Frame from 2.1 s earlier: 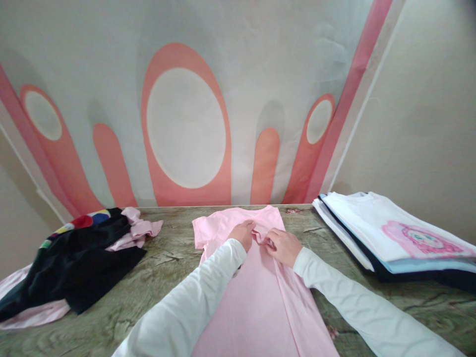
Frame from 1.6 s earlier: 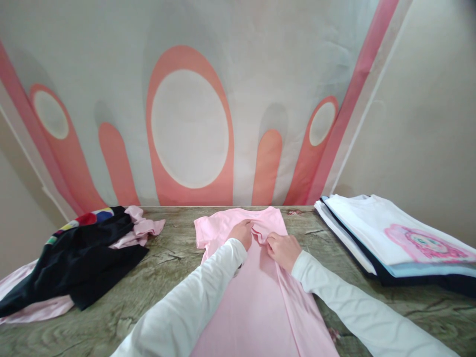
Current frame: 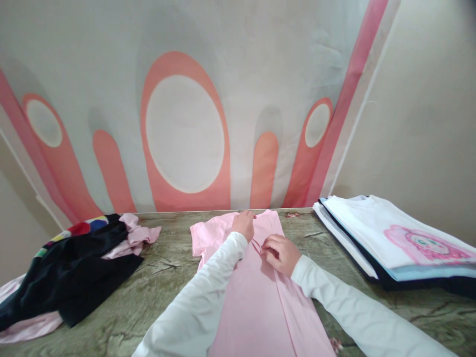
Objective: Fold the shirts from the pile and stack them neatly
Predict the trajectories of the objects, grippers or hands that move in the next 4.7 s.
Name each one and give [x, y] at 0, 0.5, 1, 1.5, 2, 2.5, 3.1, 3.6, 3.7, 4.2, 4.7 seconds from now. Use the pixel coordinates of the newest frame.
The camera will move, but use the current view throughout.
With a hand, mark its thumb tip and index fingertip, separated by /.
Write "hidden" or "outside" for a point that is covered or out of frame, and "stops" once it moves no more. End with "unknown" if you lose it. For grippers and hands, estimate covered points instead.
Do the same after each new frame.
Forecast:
left hand: [250, 222]/[256, 218] [271, 240]/[266, 224] [271, 243]/[262, 223] stops
right hand: [269, 253]/[264, 253] [269, 229]/[263, 222] [271, 222]/[271, 214] [267, 226]/[261, 218] [275, 219]/[273, 213] [279, 220]/[277, 217] [271, 223]/[276, 214] [257, 244]/[259, 228] [252, 251]/[254, 229] [293, 219]/[293, 220] [307, 217]/[306, 219]

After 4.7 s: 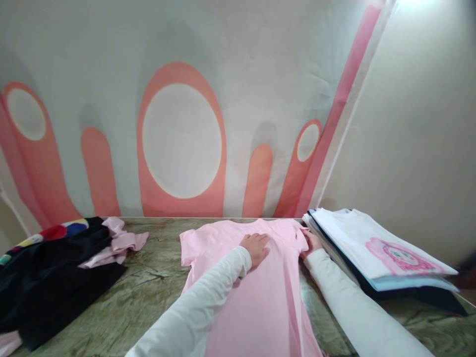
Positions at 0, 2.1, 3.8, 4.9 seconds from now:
left hand: [270, 249]/[272, 238] [275, 231]/[272, 230] [284, 240]/[281, 229] unknown

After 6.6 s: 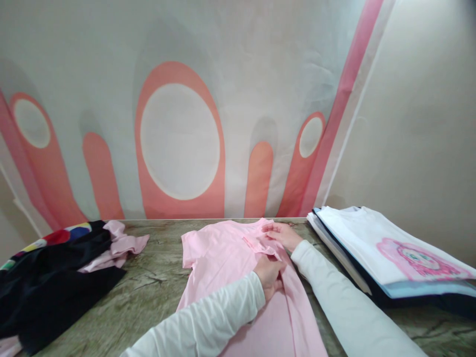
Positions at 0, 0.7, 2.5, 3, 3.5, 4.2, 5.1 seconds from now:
light pink T-shirt: [242, 286] [235, 288] [233, 295] [235, 290] stops
left hand: [288, 270]/[284, 255] [286, 313]/[263, 264] unknown
right hand: [268, 235]/[264, 231] [273, 225]/[268, 220] [284, 230]/[280, 226] [273, 223]/[267, 216] [275, 226]/[268, 217] [273, 224]/[269, 217] [277, 223]/[275, 218]

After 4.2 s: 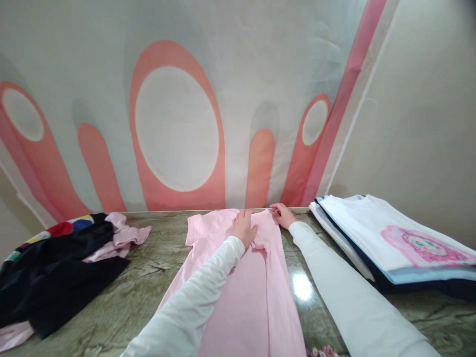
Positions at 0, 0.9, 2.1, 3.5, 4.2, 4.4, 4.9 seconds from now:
left hand: [257, 227]/[257, 214] [258, 232]/[253, 219] [251, 224]/[248, 213] [254, 228]/[252, 215] [267, 252]/[271, 249] [264, 251]/[267, 252] [258, 251]/[267, 244]
right hand: [274, 214]/[270, 207] [279, 213]/[277, 208] [274, 238]/[276, 226] [278, 243]/[276, 231] stops

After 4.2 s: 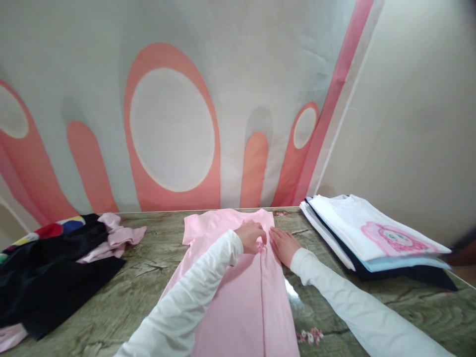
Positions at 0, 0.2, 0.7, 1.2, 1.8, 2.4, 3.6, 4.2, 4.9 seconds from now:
left hand: [261, 249]/[265, 246] [258, 248]/[261, 249] [253, 248]/[261, 242] [253, 241]/[256, 243] [262, 240]/[266, 234] [254, 231]/[256, 229] [246, 229]/[243, 218] [251, 231]/[251, 221] [255, 238]/[255, 227]
right hand: [272, 241]/[269, 232] [272, 241]/[268, 232] [272, 241]/[269, 232] [272, 241]/[268, 232] [269, 239]/[267, 229] [267, 226]/[264, 218] [260, 307]/[255, 270] outside outside

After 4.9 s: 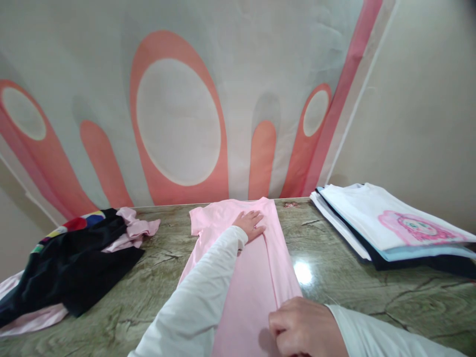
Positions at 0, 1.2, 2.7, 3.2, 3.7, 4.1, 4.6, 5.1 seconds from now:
left hand: [265, 228]/[264, 217] [272, 233]/[274, 222] [273, 236]/[279, 228] [270, 233]/[276, 224] [256, 222]/[261, 213] unknown
right hand: outside [274, 332]/[261, 282] [284, 255]/[284, 235] [284, 283]/[282, 250] [278, 298]/[270, 260] outside/[276, 304] [277, 296]/[268, 265] [277, 307]/[266, 271]

